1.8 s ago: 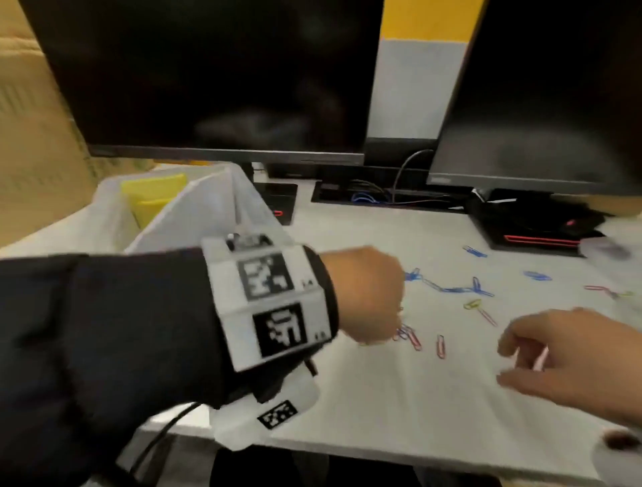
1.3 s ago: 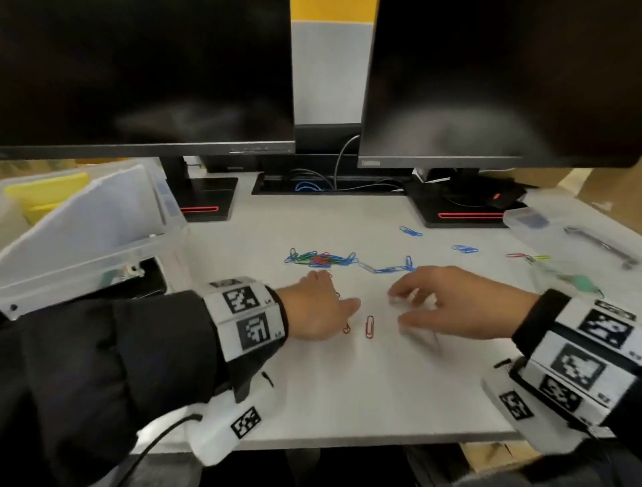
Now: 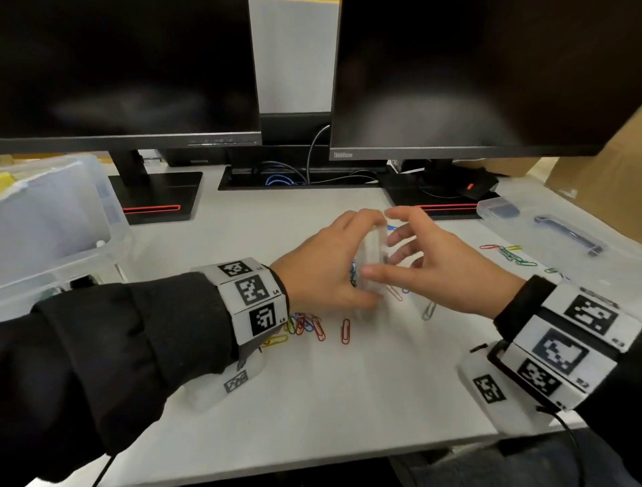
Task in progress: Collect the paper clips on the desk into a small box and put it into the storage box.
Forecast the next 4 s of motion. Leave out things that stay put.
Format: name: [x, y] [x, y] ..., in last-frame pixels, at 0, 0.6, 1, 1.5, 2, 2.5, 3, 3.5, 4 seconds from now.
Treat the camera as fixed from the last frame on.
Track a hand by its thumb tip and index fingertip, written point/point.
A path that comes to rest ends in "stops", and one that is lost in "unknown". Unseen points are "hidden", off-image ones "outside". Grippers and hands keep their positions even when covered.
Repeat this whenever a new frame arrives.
small clear plastic box: [371, 259] [360, 249] [357, 240] [357, 241] [359, 238] [359, 237] [357, 235] [354, 232] [343, 231]
left hand: [385, 295]/[389, 218] [377, 282]/[368, 212] [377, 275]/[362, 208] [377, 273]/[362, 210] [379, 270]/[364, 207] [379, 268]/[363, 207] [377, 267]/[360, 206] [377, 262]/[355, 200] [367, 259]/[341, 200]
right hand: [359, 268]/[375, 211] [414, 304]/[457, 281] [473, 260]/[538, 252] [480, 268]/[525, 277] [471, 266]/[514, 283] [435, 270]/[490, 263] [428, 231]/[474, 270] [412, 286]/[478, 270] [441, 272]/[496, 275]

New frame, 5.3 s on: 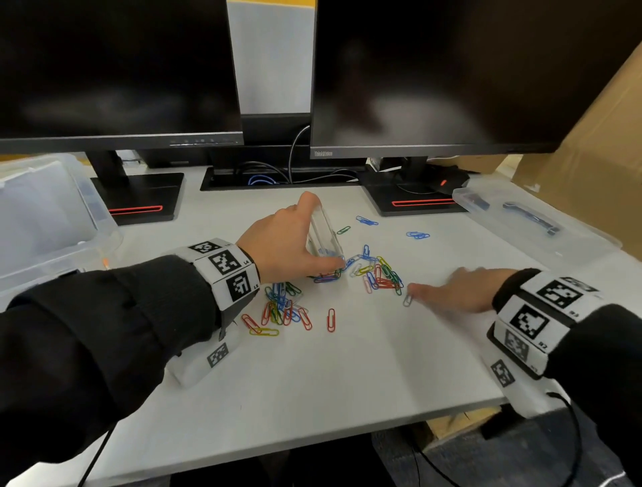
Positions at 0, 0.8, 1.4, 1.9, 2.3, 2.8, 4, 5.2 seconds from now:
small clear plastic box: [324, 237] [362, 237] [405, 232] [425, 189] [436, 179] [446, 177] [379, 223] [363, 239]
bunch of colored paper clips: [321, 291] [321, 291] [321, 291] [334, 272] [360, 266] [360, 266] [347, 271] [338, 280]
left hand: [348, 260]/[322, 205] [371, 207]/[345, 252] [255, 351]/[238, 339] [338, 248]/[323, 233] [371, 224]/[366, 207] [396, 230]/[415, 224] [352, 268]/[357, 257] [301, 235]/[304, 230]
right hand: [410, 284]/[448, 290] [350, 251]/[342, 218] [419, 219]/[406, 202] [439, 203]/[441, 189] [447, 195]/[449, 175] [452, 194]/[463, 169] [398, 236]/[390, 210] [412, 232]/[416, 239]

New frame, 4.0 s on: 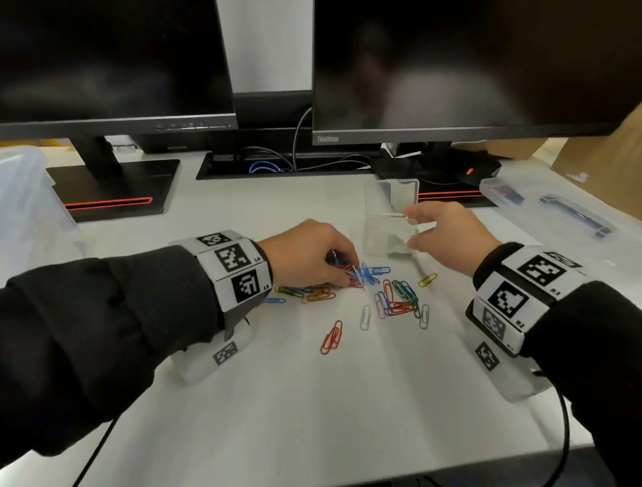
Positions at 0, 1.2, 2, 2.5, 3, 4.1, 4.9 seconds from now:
small clear plastic box: [390, 221] [371, 240] [373, 245] [382, 251] [373, 244] [371, 241] [368, 241]
bunch of colored paper clips: [349, 280] [340, 286] [336, 299] [338, 300] [347, 311] [344, 298] [311, 296]
left hand: [354, 276]/[361, 262] [298, 235]/[303, 228] [344, 357]/[315, 265] [332, 294]/[342, 284] [370, 223]/[376, 221] [369, 328]/[388, 286] [335, 312]/[338, 263]
right hand: [411, 238]/[403, 206] [428, 234]/[434, 241] [388, 225]/[390, 208] [420, 207]/[410, 205] [409, 206]/[385, 211] [404, 204]/[380, 208] [404, 204]/[383, 208]

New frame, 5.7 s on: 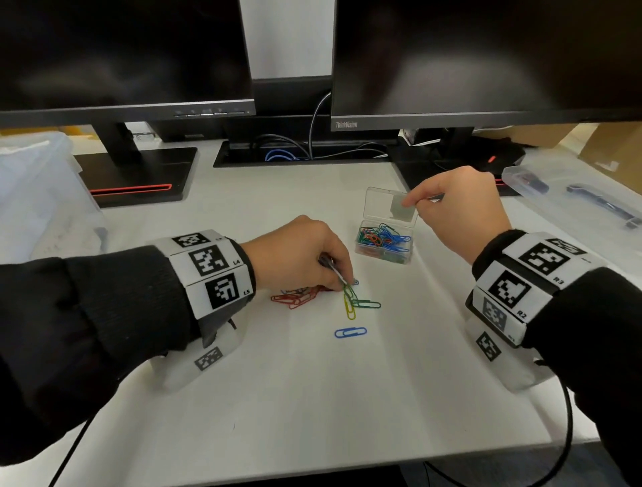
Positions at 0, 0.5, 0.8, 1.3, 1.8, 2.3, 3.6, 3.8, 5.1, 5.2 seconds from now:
small clear plastic box: [386, 229] [391, 236] [386, 229] [389, 223] [388, 233] [385, 211] [377, 229] [375, 229] [364, 238] [364, 238]
bunch of colored paper clips: [333, 269] [385, 214] [352, 248] stops
left hand: [345, 283]/[357, 279] [398, 220]/[409, 214] [363, 227]/[373, 214] [412, 265]/[423, 246] [391, 222]/[395, 223] [416, 266]/[445, 263] [312, 296]/[322, 285] [315, 275]/[325, 271] [353, 232]/[350, 229] [349, 236]/[357, 226]
right hand: [424, 190]/[403, 193] [425, 191]/[403, 193] [424, 191]/[401, 194] [421, 194]/[400, 196] [419, 195]/[397, 197] [420, 192]/[400, 193] [408, 221]/[396, 206] [412, 212]/[390, 207] [372, 225]/[367, 227] [379, 222]/[367, 224]

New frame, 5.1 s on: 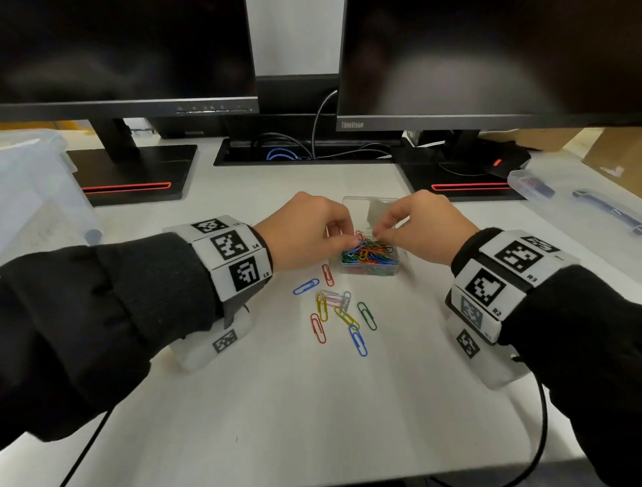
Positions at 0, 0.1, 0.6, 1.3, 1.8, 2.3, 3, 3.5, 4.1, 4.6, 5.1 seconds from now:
left hand: [358, 236]/[355, 232] [355, 240]/[363, 230] [354, 233]/[370, 232] [312, 336]/[332, 298] [307, 299]/[322, 298] [329, 280]/[323, 271] [324, 279]/[334, 281] [345, 309]/[353, 288] [331, 312]/[340, 309] [371, 237]/[379, 225] [363, 357]/[391, 323]
right hand: [378, 228]/[373, 230] [385, 225]/[372, 227] [386, 232]/[368, 226] [402, 216]/[370, 217] [399, 217]/[368, 218] [399, 216]/[367, 217] [396, 213]/[365, 218] [399, 213]/[367, 220] [395, 211]/[369, 220] stops

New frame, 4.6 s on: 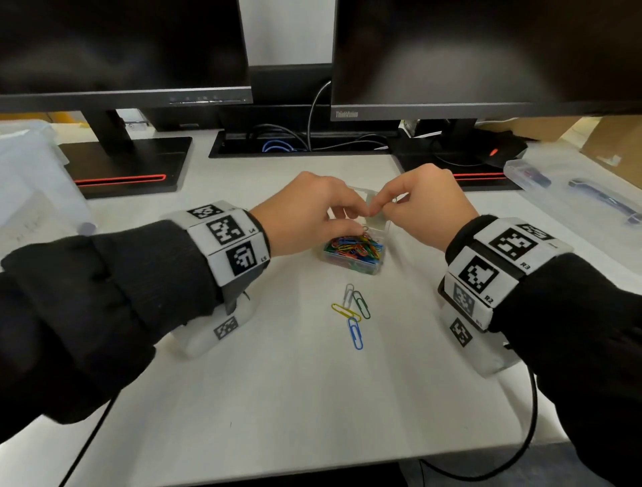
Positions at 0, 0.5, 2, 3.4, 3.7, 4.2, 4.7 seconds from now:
small clear plastic box: [357, 241] [360, 229] [356, 236] [360, 237] [352, 241] [350, 247] [349, 256]
bunch of colored paper clips: [354, 249] [354, 249] [354, 249] [354, 249] [354, 249] [354, 249] [350, 262]
white paper clip: [348, 295] [348, 295] [319, 326] hidden hidden hidden hidden
left hand: [365, 226]/[373, 215] [357, 344]/[385, 311] [315, 325]/[319, 312] [344, 265]/[347, 267] [353, 184]/[349, 186] [349, 270]/[344, 217] [348, 293]/[346, 242]
right hand: [388, 199]/[367, 207] [390, 200]/[368, 209] [373, 222]/[373, 224] [388, 199]/[370, 206] [382, 201]/[377, 196] [343, 270]/[346, 224] [355, 275]/[351, 240]

